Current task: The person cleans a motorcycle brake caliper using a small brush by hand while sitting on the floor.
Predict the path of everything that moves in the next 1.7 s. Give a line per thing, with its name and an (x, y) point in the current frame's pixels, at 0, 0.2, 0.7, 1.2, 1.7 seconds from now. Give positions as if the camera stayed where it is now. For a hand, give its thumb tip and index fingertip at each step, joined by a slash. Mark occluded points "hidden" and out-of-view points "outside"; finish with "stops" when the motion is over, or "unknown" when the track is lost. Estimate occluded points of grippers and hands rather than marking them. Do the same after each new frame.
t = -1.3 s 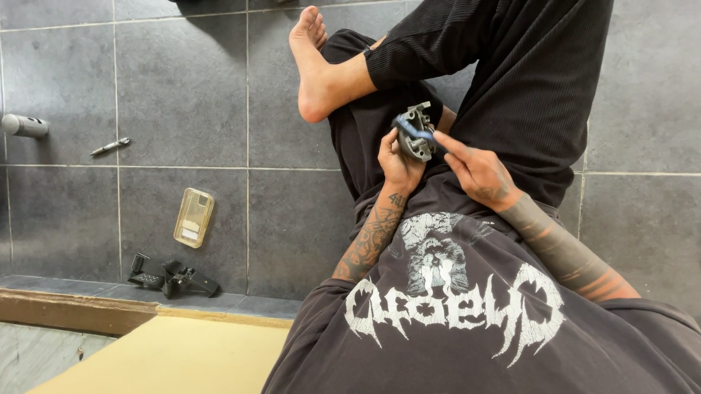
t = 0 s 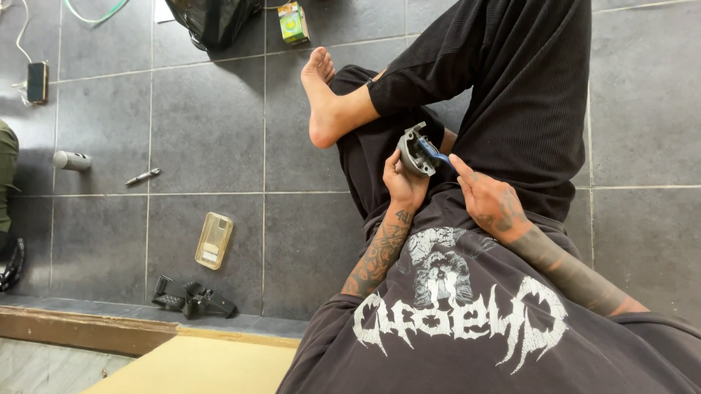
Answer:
blue toothbrush: (440, 156) (437, 145) (435, 149) (430, 175) (438, 148)
right hand: (463, 181)/(451, 156) (459, 170)/(448, 146) (455, 172)/(442, 150) (457, 193)/(441, 171) (462, 172)/(450, 148)

